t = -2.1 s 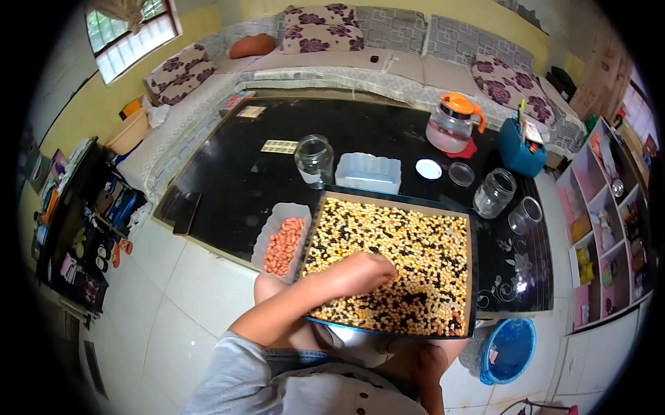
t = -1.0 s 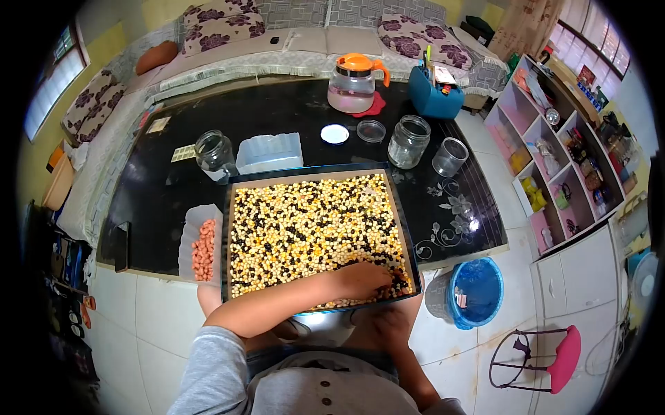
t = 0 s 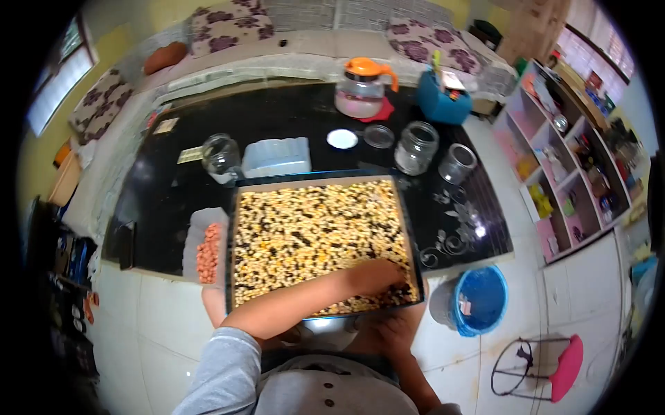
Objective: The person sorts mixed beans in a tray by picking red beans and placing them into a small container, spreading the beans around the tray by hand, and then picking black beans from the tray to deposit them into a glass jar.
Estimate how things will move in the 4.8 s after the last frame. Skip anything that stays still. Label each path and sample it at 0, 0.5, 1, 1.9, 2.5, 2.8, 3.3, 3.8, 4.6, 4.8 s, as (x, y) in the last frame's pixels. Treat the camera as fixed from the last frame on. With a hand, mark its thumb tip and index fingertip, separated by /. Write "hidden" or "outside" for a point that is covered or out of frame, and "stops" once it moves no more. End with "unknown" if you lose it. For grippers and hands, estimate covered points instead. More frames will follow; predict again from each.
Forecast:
left hand: (389, 286)/(399, 285) (255, 252)/(262, 243) (224, 241)/(230, 226) (385, 286)/(392, 281) (372, 297)/(376, 293) (254, 258)/(256, 248) (255, 247)/(261, 235) (389, 297)/(398, 291) (395, 297)/(397, 292) (379, 291)/(379, 287)

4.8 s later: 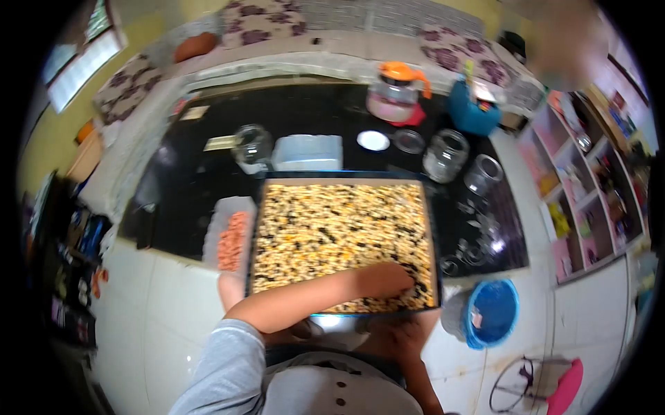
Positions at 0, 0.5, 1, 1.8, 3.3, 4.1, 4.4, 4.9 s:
left hand: (399, 293)/(398, 289) (234, 235)/(235, 227) (337, 267)/(346, 258) (398, 297)/(408, 293) (356, 312)/(369, 306) (357, 291)/(367, 289) (326, 272)/(332, 265) (225, 255)/(228, 246)

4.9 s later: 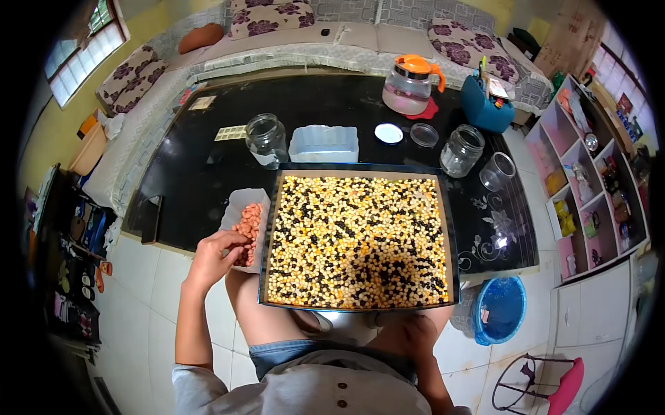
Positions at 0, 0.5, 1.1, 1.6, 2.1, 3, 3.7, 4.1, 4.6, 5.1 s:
left hand: (239, 250)/(242, 240) (334, 260)/(343, 243) (395, 311)/(425, 303) (383, 221)/(387, 189) (409, 235)/(413, 203) (397, 236)/(402, 227) (383, 247)/(381, 242) (258, 217)/(257, 205) (369, 251)/(376, 240) (379, 257)/(382, 253)

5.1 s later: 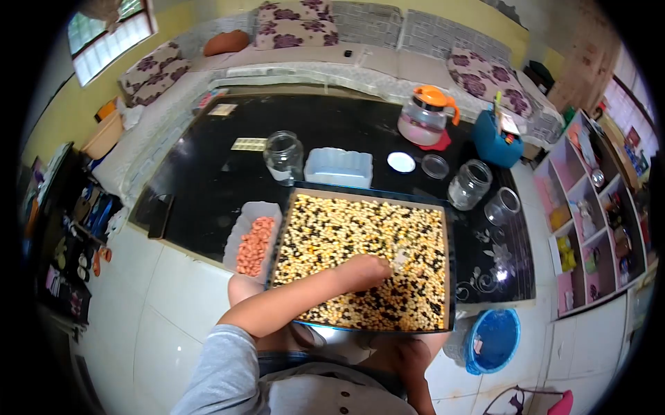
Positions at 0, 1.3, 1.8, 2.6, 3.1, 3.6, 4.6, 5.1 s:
left hand: (381, 280)/(384, 277) (416, 274)/(424, 268) (415, 284)/(421, 278) (302, 228)/(307, 219) (308, 251)/(308, 223) (391, 300)/(400, 263) (390, 281)/(405, 265) (374, 282)/(386, 271)

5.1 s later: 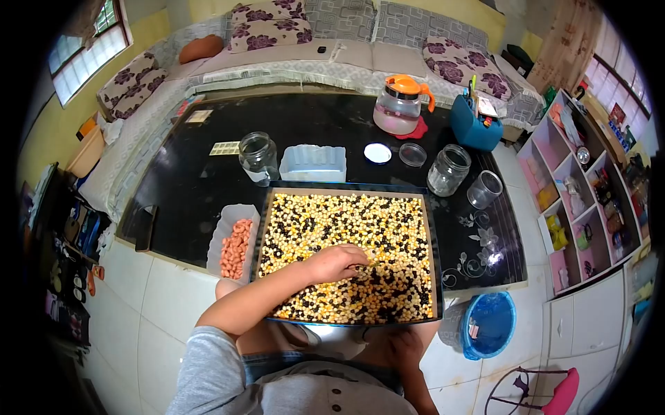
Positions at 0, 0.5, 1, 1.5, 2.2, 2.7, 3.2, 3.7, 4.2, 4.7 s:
left hand: (357, 276)/(368, 264) (345, 277)/(348, 272) (244, 231)/(245, 223) (297, 263)/(303, 252) (273, 248)/(279, 239) (234, 231)/(236, 219) (332, 215)/(319, 196) (391, 310)/(412, 284) (396, 277)/(408, 254) (359, 281)/(370, 250)

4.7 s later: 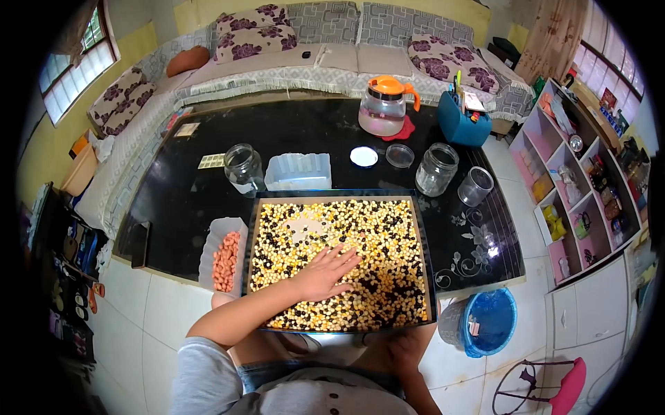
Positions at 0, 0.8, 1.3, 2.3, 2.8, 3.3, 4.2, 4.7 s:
left hand: (350, 288)/(359, 256) (343, 264)/(340, 262) (264, 242)/(267, 235) (312, 259)/(310, 257) (222, 241)/(223, 231) (318, 273)/(324, 262) (222, 247)/(224, 237) (308, 246)/(312, 234)

